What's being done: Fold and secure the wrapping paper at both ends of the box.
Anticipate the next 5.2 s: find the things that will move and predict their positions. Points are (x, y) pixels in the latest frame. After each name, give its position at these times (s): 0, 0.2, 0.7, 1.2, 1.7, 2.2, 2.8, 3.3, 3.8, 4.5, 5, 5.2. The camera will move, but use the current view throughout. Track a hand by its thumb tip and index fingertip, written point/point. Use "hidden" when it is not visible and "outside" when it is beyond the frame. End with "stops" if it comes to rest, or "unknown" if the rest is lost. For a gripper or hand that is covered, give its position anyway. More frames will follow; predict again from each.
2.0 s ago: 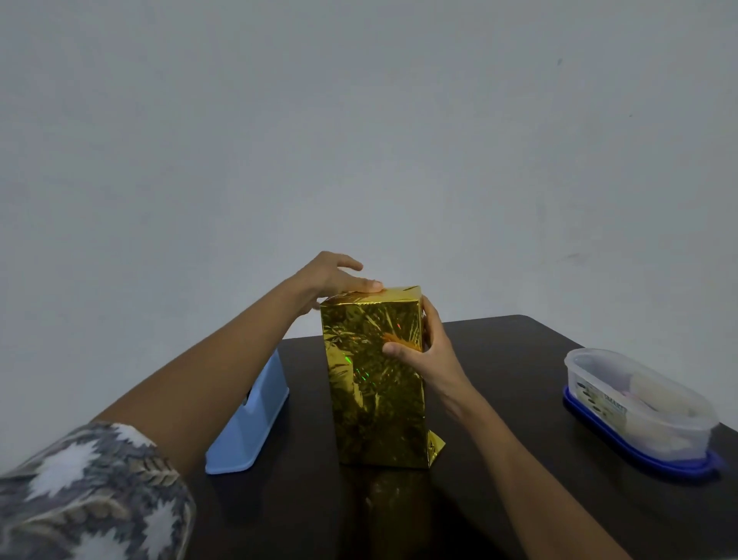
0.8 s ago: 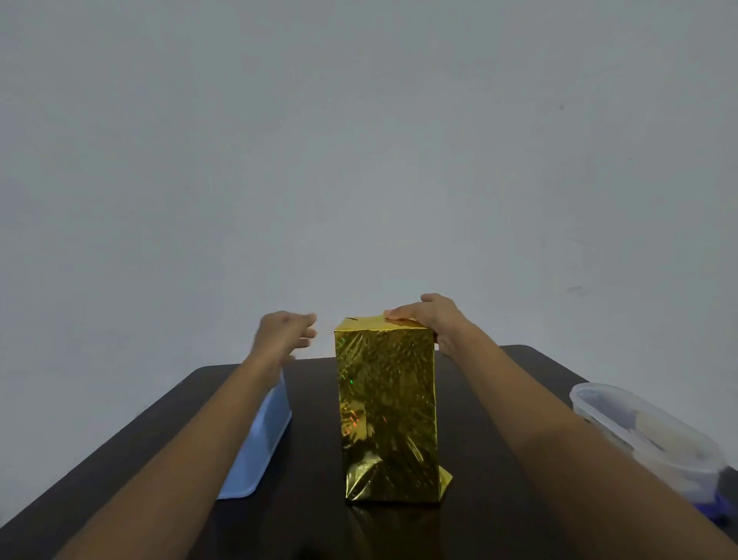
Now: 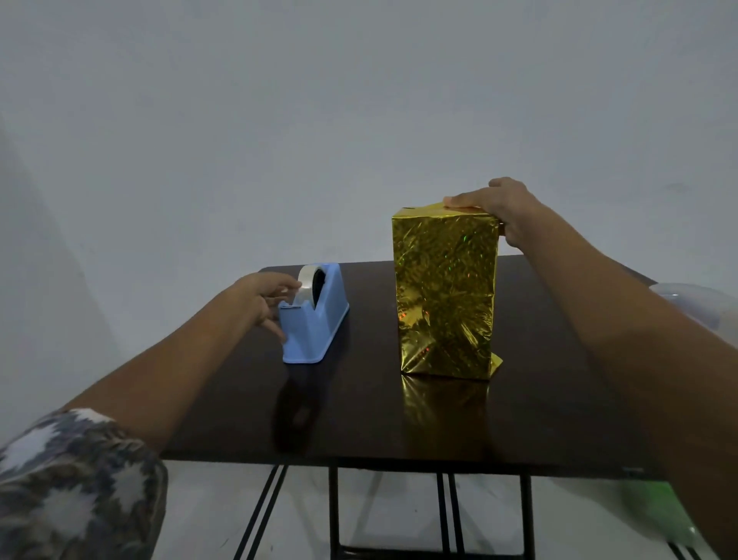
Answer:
piece of clear tape: hidden hidden (293, 298) (292, 302) (275, 299) (432, 191) (444, 201) (447, 204) (445, 200) hidden hidden hidden
left hand: (304, 291)/(301, 296) (295, 283)/(294, 285) (289, 308)/(286, 308) (295, 305)/(290, 316) (281, 294)/(287, 305) (449, 176)/(428, 196) (454, 191)/(437, 217) (451, 201)/(434, 221) (451, 204)/(445, 213) (449, 203)/(440, 206) (452, 208)/(414, 217) (450, 195)/(421, 207)
right hand: (440, 201)/(487, 186) (440, 202)/(487, 186) (441, 200)/(489, 186) (442, 201)/(485, 190) (441, 207)/(446, 216) (442, 205)/(463, 206) (443, 201)/(468, 201) (446, 201)/(467, 199) (454, 199)/(478, 196) (461, 198)/(479, 190) stops

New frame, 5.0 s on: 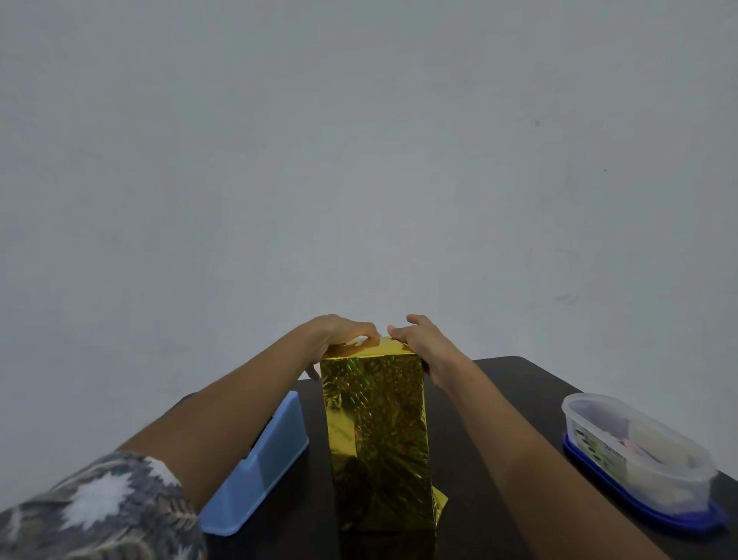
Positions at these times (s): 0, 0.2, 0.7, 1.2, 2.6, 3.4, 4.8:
box wrapped in gold foil paper: (378, 436) (378, 436) (379, 436) (379, 436) (372, 342) (383, 408) (369, 406)
left hand: (381, 336)/(347, 343) (378, 323)/(354, 333) (374, 329)/(378, 327) (381, 331)/(389, 336) (330, 326)/(320, 331) (385, 308)/(371, 285) (331, 311)/(326, 307)
right hand: (388, 329)/(403, 317) (388, 331)/(405, 319) (389, 328)/(411, 321) (390, 327)/(411, 320) (488, 330)/(506, 343) (392, 403)/(400, 376) (381, 413)/(390, 366)

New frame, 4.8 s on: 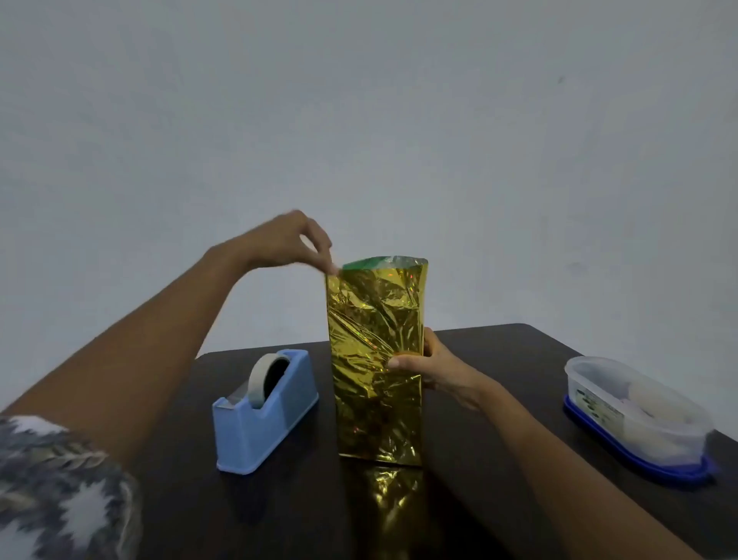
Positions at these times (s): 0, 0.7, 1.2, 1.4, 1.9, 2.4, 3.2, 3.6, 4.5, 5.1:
box wrapped in gold foil paper: (377, 363) (377, 364) (375, 366) (375, 365) (375, 369) (375, 374) stops
left hand: (341, 271)/(337, 268) (367, 352)/(356, 317) (367, 352)/(354, 315) (363, 354)/(353, 317) (364, 353)/(354, 319) (380, 286)/(366, 304) (359, 256)/(353, 260) (356, 311)/(358, 304) (383, 296)/(361, 312) (379, 307)/(355, 318)
right hand: (388, 368)/(398, 327) (434, 303)/(433, 302) (400, 291)/(390, 294) (394, 289)/(385, 290) (380, 308)/(382, 288) (375, 311)/(379, 285) (378, 301)/(376, 294) (384, 294)/(382, 296) (378, 304)/(381, 289) (376, 310)/(373, 301)

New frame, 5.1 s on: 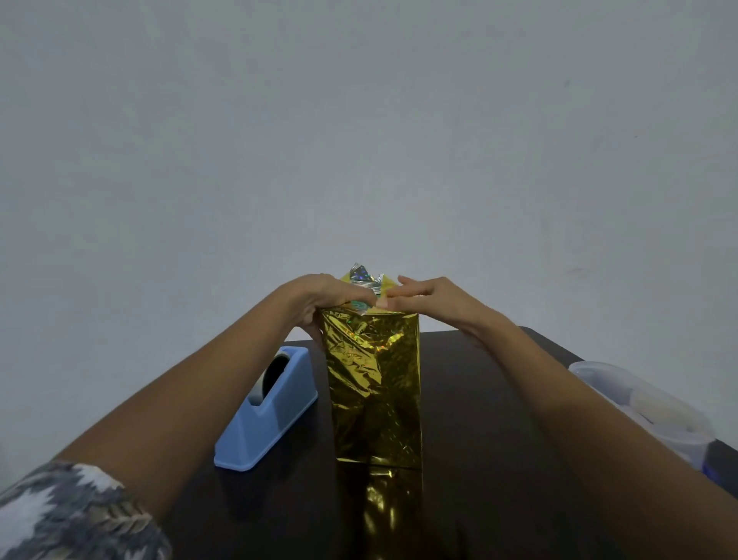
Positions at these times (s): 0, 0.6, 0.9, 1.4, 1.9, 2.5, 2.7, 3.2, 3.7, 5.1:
piece of clear tape: hidden hidden hidden hidden (236, 370) (227, 395) (220, 402) (206, 407) (383, 268) (385, 304)
left hand: (382, 305)/(357, 316) (382, 301)/(350, 313) (281, 310)/(262, 332) (252, 394)/(238, 398) (229, 379)/(224, 383) (221, 406)/(218, 406) (226, 404)/(220, 413) (216, 404)/(212, 409) (384, 266)/(383, 262) (396, 301)/(371, 293)
right hand: (380, 308)/(376, 299) (375, 311)/(382, 289) (375, 311)/(384, 287) (376, 308)/(387, 288) (381, 308)/(387, 290) (380, 307)/(384, 300) (378, 306)/(381, 297) (376, 308)/(386, 288) stops

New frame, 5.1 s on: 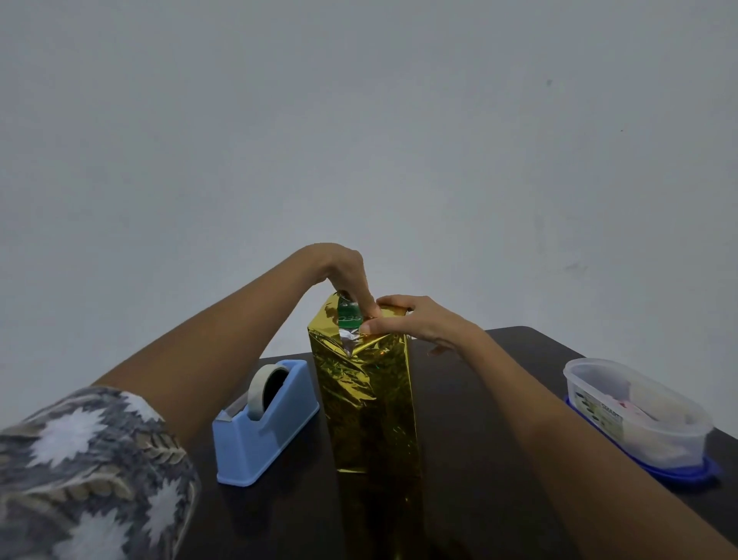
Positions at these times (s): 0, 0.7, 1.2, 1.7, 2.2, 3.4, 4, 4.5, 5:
left hand: (384, 310)/(362, 303) (346, 294)/(313, 294) (353, 299)/(326, 290) (297, 300)/(298, 303) (327, 310)/(344, 309) (341, 332)/(344, 293) (338, 342)/(343, 280) (253, 392)/(230, 409) (247, 402)/(238, 406)
right hand: (365, 319)/(375, 292) (370, 317)/(376, 293) (373, 322)/(412, 280) (359, 354)/(408, 285) (362, 359)/(404, 282) (340, 297)/(338, 289) (327, 321)/(323, 306) (324, 329)/(335, 306) (319, 330)/(331, 305)

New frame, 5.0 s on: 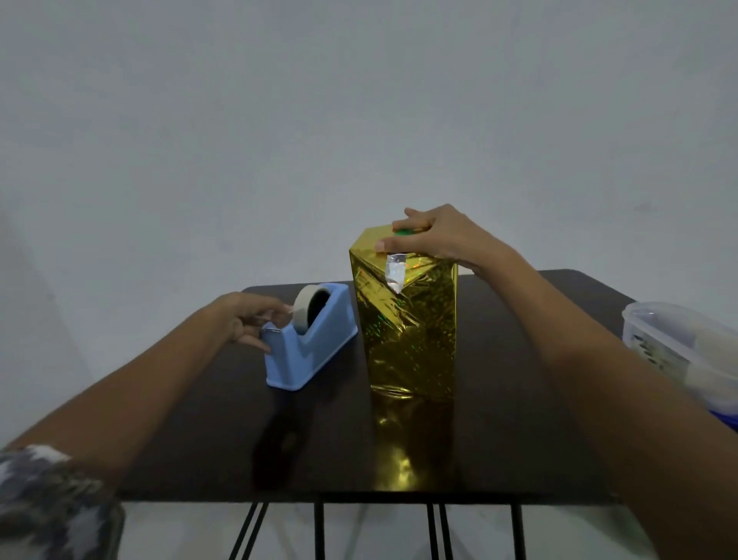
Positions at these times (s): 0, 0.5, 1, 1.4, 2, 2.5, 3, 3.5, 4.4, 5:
piece of clear tape: hidden (281, 309) (275, 328) (258, 340) (389, 215) (397, 222) (396, 214) (386, 217) (365, 199) (366, 204)
left hand: (294, 318)/(285, 321) (273, 313)/(270, 318) (274, 333)/(270, 341) (260, 340)/(255, 342) (401, 213)/(401, 222) (396, 236)/(407, 234) (394, 231)/(402, 226) (385, 223)/(390, 229) (366, 193)/(367, 192) (368, 202)/(365, 200)

